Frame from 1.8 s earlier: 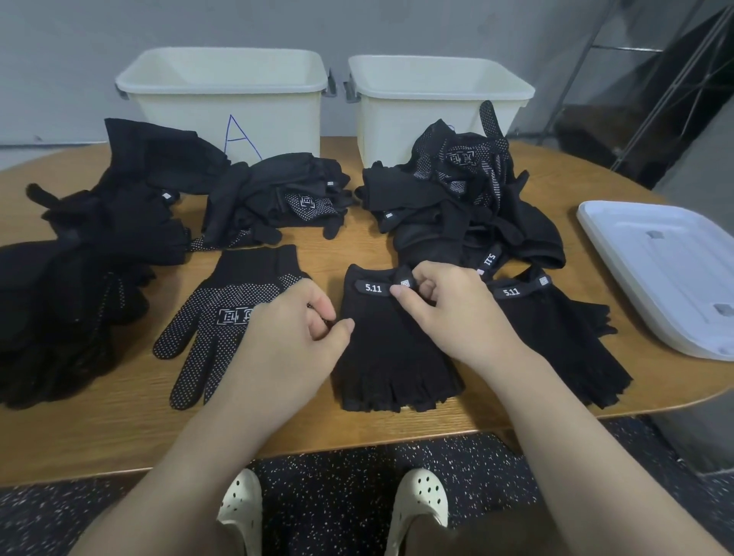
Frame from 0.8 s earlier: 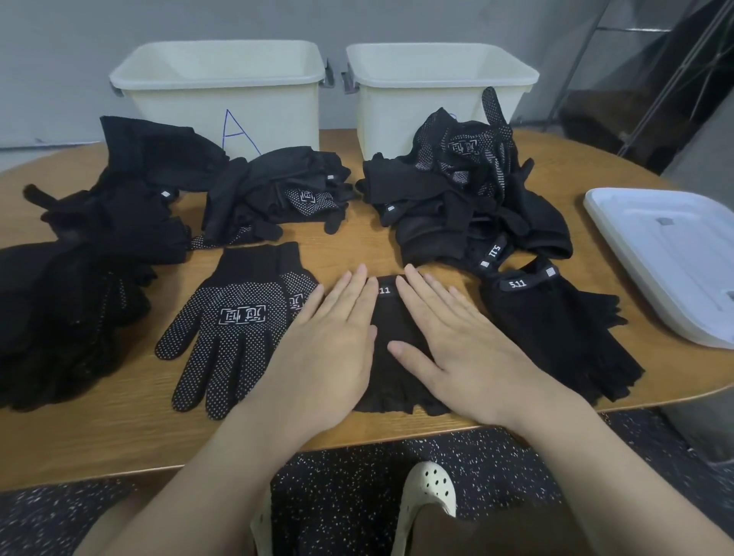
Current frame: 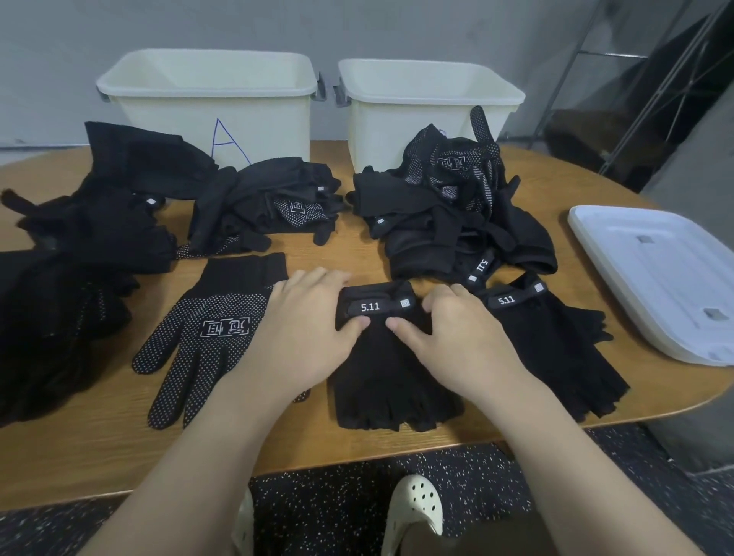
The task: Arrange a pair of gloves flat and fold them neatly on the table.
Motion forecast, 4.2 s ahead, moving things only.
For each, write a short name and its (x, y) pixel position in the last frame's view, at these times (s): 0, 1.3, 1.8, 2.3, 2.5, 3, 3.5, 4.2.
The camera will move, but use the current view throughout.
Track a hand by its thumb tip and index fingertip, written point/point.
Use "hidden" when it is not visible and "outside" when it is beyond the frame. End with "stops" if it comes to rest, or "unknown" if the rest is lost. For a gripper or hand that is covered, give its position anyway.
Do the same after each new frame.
black fingerless 5.11 glove pair: (385, 355) (531, 333) (545, 333) (541, 342) (540, 345) (535, 353) (520, 351) (509, 344)
left hand: (366, 310)/(353, 271) (511, 315)/(505, 315) (538, 319)/(519, 313) (533, 351)/(511, 327) (529, 346)/(508, 321) (543, 358)/(539, 301) (561, 377)/(529, 285) (541, 382)/(513, 288)
right hand: (389, 318)/(424, 308) (559, 283)/(558, 278) (574, 273)/(571, 272) (554, 285)/(559, 277) (549, 291)/(549, 284) (546, 296)/(542, 285) (540, 302)/(522, 267) (520, 315)/(518, 270)

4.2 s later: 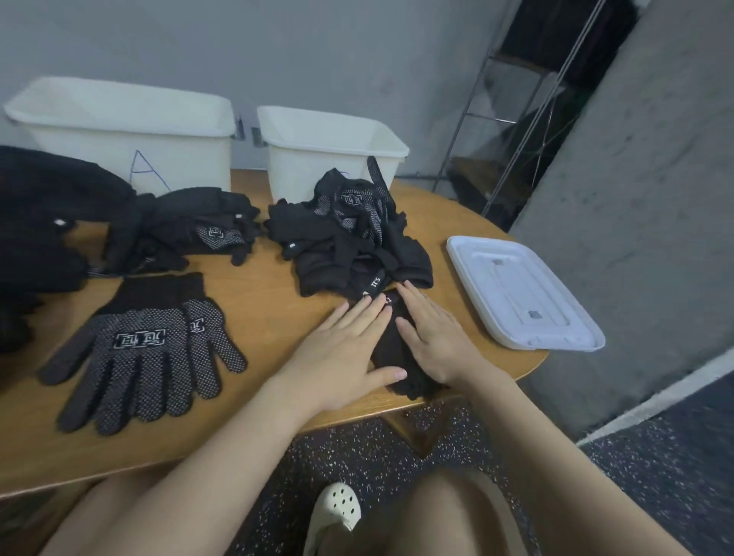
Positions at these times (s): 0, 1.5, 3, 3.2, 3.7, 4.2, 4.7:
black fingerless 5.11 glove pair: (397, 344) (410, 329) stops
plain black fingerless glove: (186, 206) (173, 212) (243, 325) (252, 328) (239, 370) (262, 349) (267, 354)
left hand: (408, 367)/(391, 298) (170, 315)/(159, 268) (215, 294)/(201, 306) (220, 292)/(199, 320) (229, 305)/(222, 294) (240, 301)/(224, 266) (250, 327)/(253, 290)
right hand: (398, 319)/(399, 284) (190, 206)/(184, 202) (269, 311)/(255, 303) (284, 309)/(276, 306) (252, 331)/(257, 306) (297, 313)/(296, 319) (303, 320)/(298, 305)

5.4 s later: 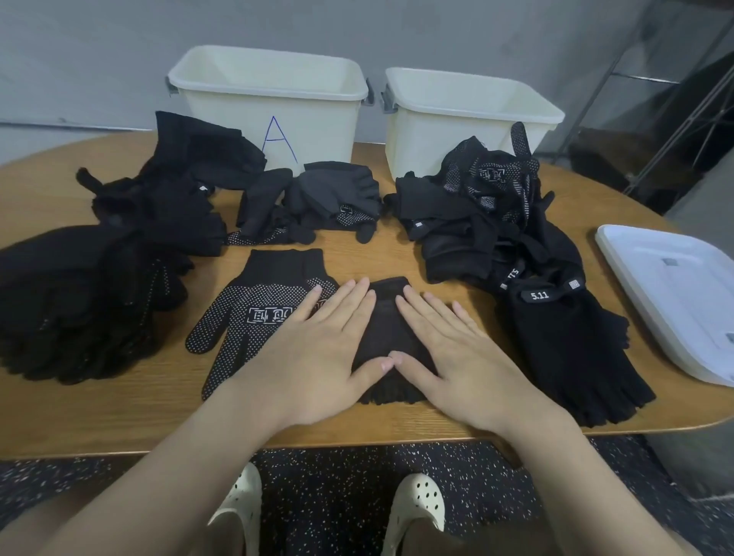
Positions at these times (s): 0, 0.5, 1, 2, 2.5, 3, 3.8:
black fingerless 5.11 glove: (334, 189) (334, 189) (323, 188) (351, 201) (362, 312) (393, 327) (398, 338)
left hand: (391, 355)/(374, 283) (320, 301)/(317, 254) (318, 298)/(315, 251) (310, 227)/(281, 196) (322, 246)/(337, 246) (363, 264)/(362, 284) (380, 303)/(375, 269)
right hand: (394, 351)/(400, 290) (375, 276)/(381, 242) (322, 217)/(324, 182) (388, 153)/(366, 173) (406, 270)/(382, 268) (418, 295)/(425, 304) (413, 299)/(418, 301)

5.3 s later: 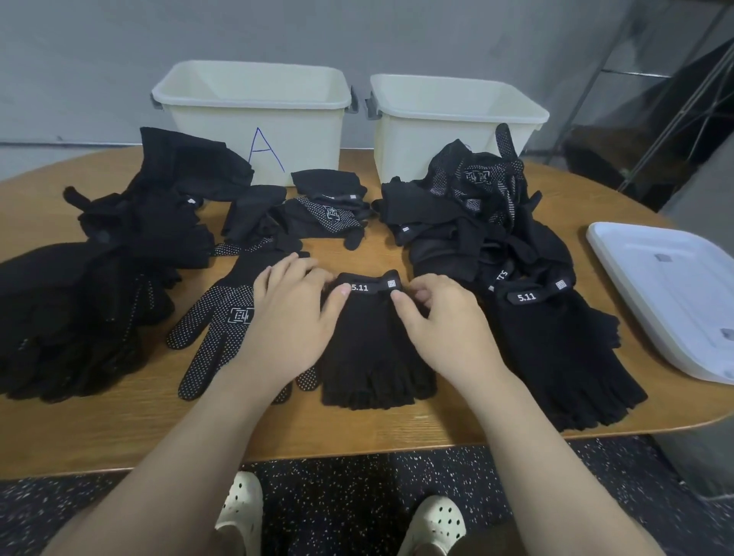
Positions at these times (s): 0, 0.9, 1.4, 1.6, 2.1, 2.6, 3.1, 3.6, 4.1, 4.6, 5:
black fingerless 5.11 glove: (374, 342) (420, 306) (565, 327) (578, 328) (577, 341) (567, 347) (535, 345) (562, 342) stops
black full-finger glove with white grip dots: (328, 217) (328, 217) (328, 217) (328, 217) (328, 217) (328, 217) (328, 217) (328, 217) (328, 217) (317, 210) (319, 201)
left hand: (344, 284)/(334, 281) (390, 283)/(401, 277) (521, 320)/(516, 335) (541, 323)/(529, 345) (537, 328)/(525, 341) (550, 336)/(543, 256) (538, 355)/(518, 277) (393, 332)/(373, 261) (302, 307)/(294, 263) (294, 298)/(289, 261) (282, 254)/(241, 200)
right hand: (396, 292)/(409, 284) (450, 272)/(452, 275) (597, 270)/(583, 276) (607, 270)/(589, 277) (592, 282)/(588, 291) (545, 296)/(553, 242) (514, 323)/(536, 268) (510, 281)/(531, 216) (346, 253)/(346, 222) (339, 209)/(335, 211) (343, 177)/(343, 211)

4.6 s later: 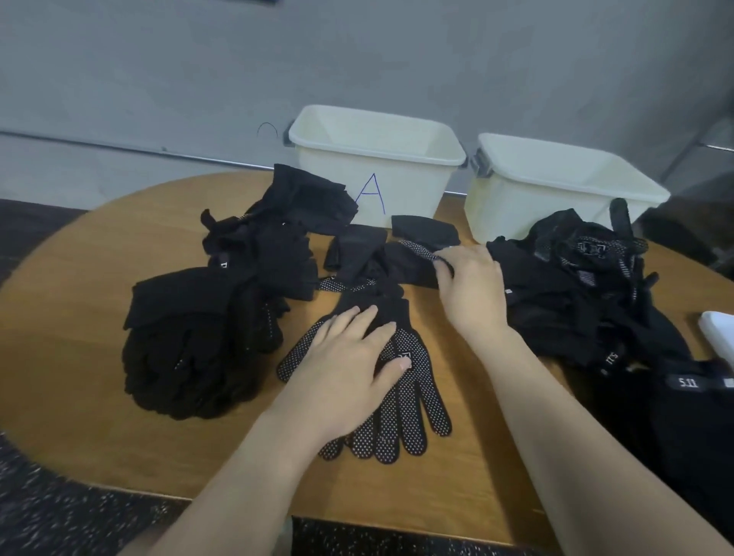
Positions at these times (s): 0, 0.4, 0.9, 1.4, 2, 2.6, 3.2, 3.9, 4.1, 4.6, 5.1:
black full-finger glove with white grip dots: (420, 259) (461, 267) (484, 393) (489, 427) (475, 418) (407, 385) (360, 346) (357, 354) (356, 357) (371, 378) (374, 377)
left hand: (405, 352)/(395, 309) (413, 311)/(377, 251) (448, 364)/(449, 315) (465, 355)/(471, 363) (438, 336)/(446, 346) (375, 364)/(387, 368) (316, 320)/(316, 306) (305, 330)/(307, 307) (307, 338)/(310, 319) (301, 359)/(316, 341) (323, 370)/(312, 379)
right hand: (443, 262)/(437, 262) (490, 247)/(486, 280) (517, 342)/(494, 376) (482, 387)/(475, 361) (485, 368)/(478, 391) (428, 347)/(414, 337) (388, 305)/(407, 328) (377, 316)/(394, 286) (374, 321)/(383, 290) (392, 336)/(392, 310) (383, 315)/(408, 294)

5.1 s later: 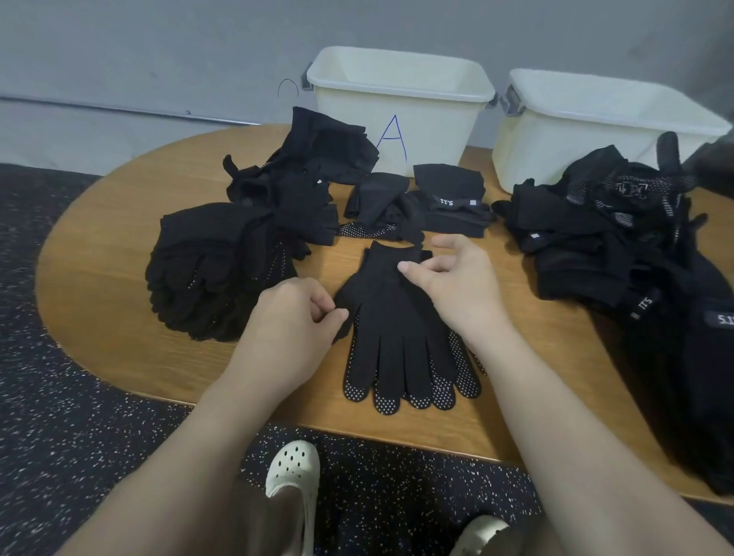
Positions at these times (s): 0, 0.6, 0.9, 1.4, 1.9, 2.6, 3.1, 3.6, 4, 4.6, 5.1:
left hand: (343, 306)/(332, 314) (318, 304)/(320, 312) (327, 312)/(321, 314) (357, 292)/(372, 274) (369, 283)/(382, 266) (384, 291)/(384, 261) (385, 298)/(385, 261) (400, 320)/(386, 260) (403, 329)/(386, 260) (406, 330)/(387, 259) (405, 322)/(388, 264)
right hand: (402, 256)/(428, 237) (398, 259)/(405, 268) (398, 264)/(406, 265) (403, 278)/(405, 262) (372, 389)/(373, 368) (360, 403)/(358, 387) (404, 400)/(397, 382) (398, 423)/(388, 394) (429, 401)/(422, 379) (433, 398)/(424, 375) (444, 380)/(441, 378)

